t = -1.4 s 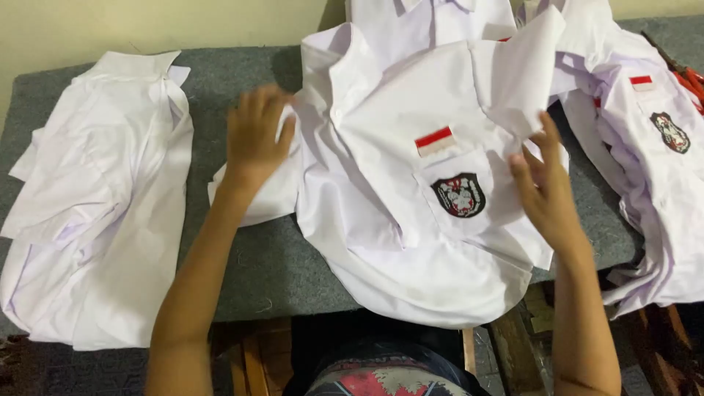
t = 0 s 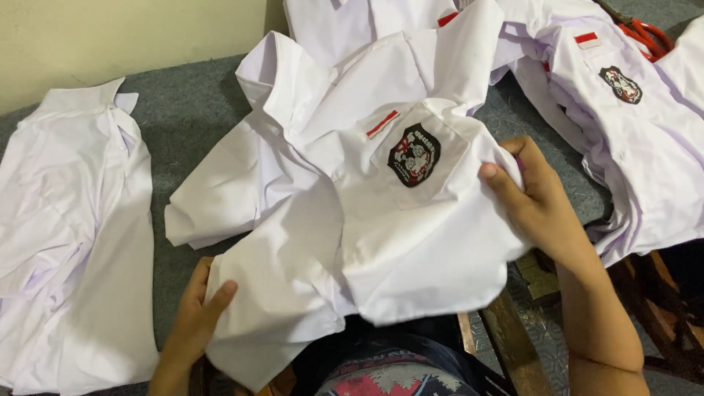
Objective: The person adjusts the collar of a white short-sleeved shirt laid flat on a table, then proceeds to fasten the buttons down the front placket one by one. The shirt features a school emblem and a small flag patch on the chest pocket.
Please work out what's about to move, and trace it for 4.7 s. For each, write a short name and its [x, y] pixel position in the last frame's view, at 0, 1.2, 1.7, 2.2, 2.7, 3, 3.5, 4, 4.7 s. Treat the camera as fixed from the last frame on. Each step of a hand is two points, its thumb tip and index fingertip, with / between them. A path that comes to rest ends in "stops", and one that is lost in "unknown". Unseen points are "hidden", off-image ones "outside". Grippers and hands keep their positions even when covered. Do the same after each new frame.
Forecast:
white short-sleeved school shirt: [347, 204] [337, 218] [341, 212] [343, 195] [339, 192] [339, 192] [334, 181] stops
left hand: [233, 282]/[233, 269] [201, 211]/[211, 218] [196, 151]/[188, 163] [158, 109]/[143, 136] [238, 105]/[231, 94] [284, 47]/[262, 12] [268, 28]/[281, 38] [289, 34]/[293, 55] [290, 23]/[295, 50]
right hand: [486, 167]/[496, 169] [454, 119]/[459, 95] [480, 82]/[475, 80] [541, 32]/[535, 32] [404, 93]/[400, 83] [292, 65]/[314, 41] [319, 31]/[319, 23] [334, 45]/[327, 57] [315, 51]/[356, 70]

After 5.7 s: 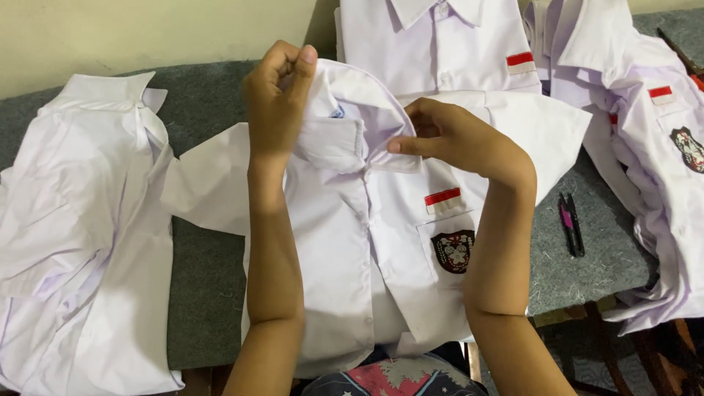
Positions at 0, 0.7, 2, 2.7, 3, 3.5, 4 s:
left hand: [310, 50]/[300, 85] [284, 44]/[284, 79] [316, 48]/[318, 66] [337, 129]/[326, 138] [371, 122]/[365, 105] [361, 88]/[357, 112] [350, 154]/[330, 165]
right hand: [391, 146]/[391, 133] [402, 97]/[390, 90] [410, 70]/[406, 106] [428, 82]/[418, 74] [392, 109]/[385, 98] [413, 108]/[397, 94] [426, 86]/[411, 84]

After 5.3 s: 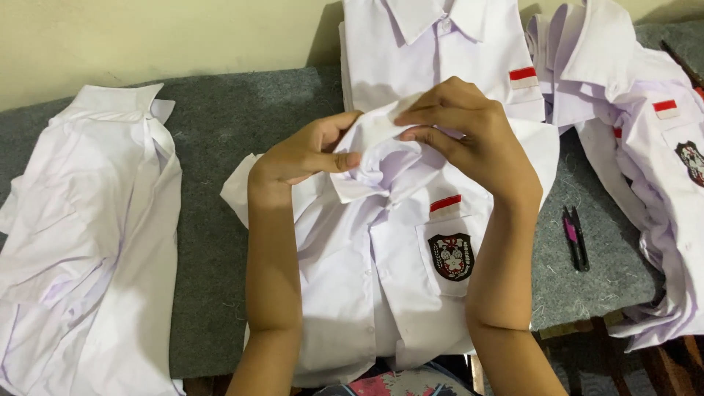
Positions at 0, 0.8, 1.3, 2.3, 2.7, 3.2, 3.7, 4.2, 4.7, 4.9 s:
white short-sleeved school shirt: [380, 233] [382, 232] [378, 230] [361, 259] [353, 259] [372, 261] [379, 261] [374, 263] [380, 270] [380, 265]
left hand: [360, 161]/[385, 129] [384, 155]/[397, 111] [362, 118]/[371, 94] [292, 167]/[297, 154] [311, 191]/[319, 183] [373, 181]/[374, 193] [370, 175]/[353, 139] [312, 142]/[323, 144] [373, 160]/[364, 148] [356, 186]/[355, 151]
right hand: [407, 133]/[395, 120] [424, 99]/[426, 78] [372, 170]/[391, 173] [344, 199]/[373, 220] [363, 206]/[390, 229] [404, 222]/[400, 210] [383, 233]/[376, 247] [375, 248]/[362, 247] [383, 162]/[388, 136] [397, 133]/[407, 137]

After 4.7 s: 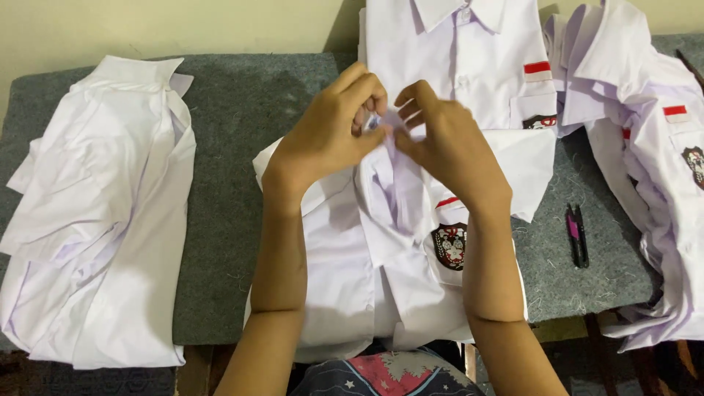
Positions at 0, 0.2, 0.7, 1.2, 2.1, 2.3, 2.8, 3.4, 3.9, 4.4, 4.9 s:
white short-sleeved school shirt: [385, 240] [387, 236] [386, 236] [385, 238] [384, 237] [385, 239] [383, 237] [385, 246] [389, 268] [385, 278] [385, 279]
left hand: [385, 133]/[378, 118] [366, 160]/[369, 122] [357, 140]/[357, 118] [367, 150]/[375, 131] [361, 134]/[372, 150] [394, 144]/[393, 106] [360, 122]/[361, 114] [345, 165]/[354, 144] [276, 206]/[258, 216] [294, 207]/[295, 206] [377, 202]/[374, 197]
right hand: [394, 137]/[401, 110] [410, 109]/[420, 111] [421, 130]/[414, 126] [401, 168]/[408, 139] [420, 101]/[409, 111] [410, 106]/[409, 113] [422, 123]/[407, 102] [450, 159]/[450, 152] [510, 210]/[508, 201] [459, 223]/[451, 210] [368, 257]/[375, 248]

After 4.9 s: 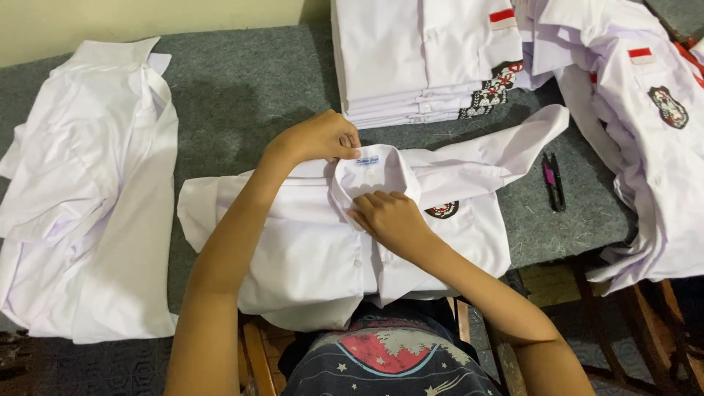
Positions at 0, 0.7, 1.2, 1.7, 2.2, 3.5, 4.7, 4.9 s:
white short-sleeved school shirt: [368, 229] [365, 244] [367, 244] [370, 241] [369, 246] [358, 224] [366, 229] [366, 228]
left hand: [358, 159]/[355, 155] [343, 148]/[346, 153] [328, 193]/[323, 184] [313, 174]/[305, 187] [336, 181]/[343, 172] [336, 188]/[337, 193] [332, 184]/[327, 175] [324, 170]/[317, 167]
right hand: [353, 213]/[360, 206] [365, 208]/[364, 202] [406, 183]/[405, 178] [418, 165]/[426, 171] [344, 233]/[347, 196] [347, 218]/[353, 221] [390, 189]/[387, 192] [427, 148]/[423, 122]

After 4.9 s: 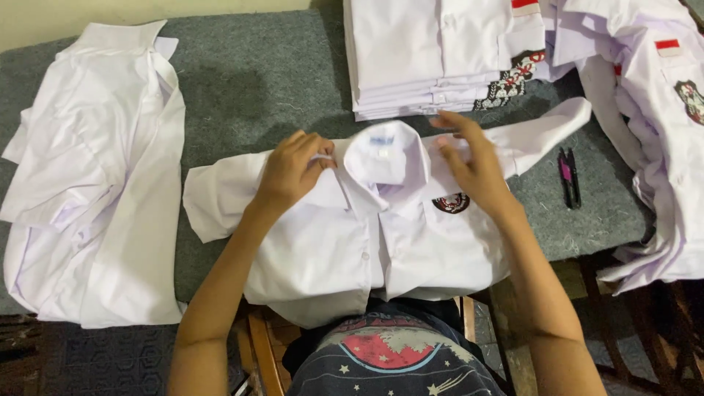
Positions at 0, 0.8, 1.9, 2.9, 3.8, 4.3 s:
white short-sleeved school shirt: [376, 222] [374, 212] [374, 208] stops
left hand: [334, 161]/[327, 158] [330, 107]/[344, 116] [346, 113]/[348, 132] [341, 120]/[352, 132] [356, 131]/[355, 122] [343, 120]/[348, 125]
right hand: [441, 140]/[439, 113] [424, 98]/[418, 120] [400, 112]/[400, 132] [417, 116]/[406, 126] [413, 100]/[412, 119] [402, 110]/[409, 129]

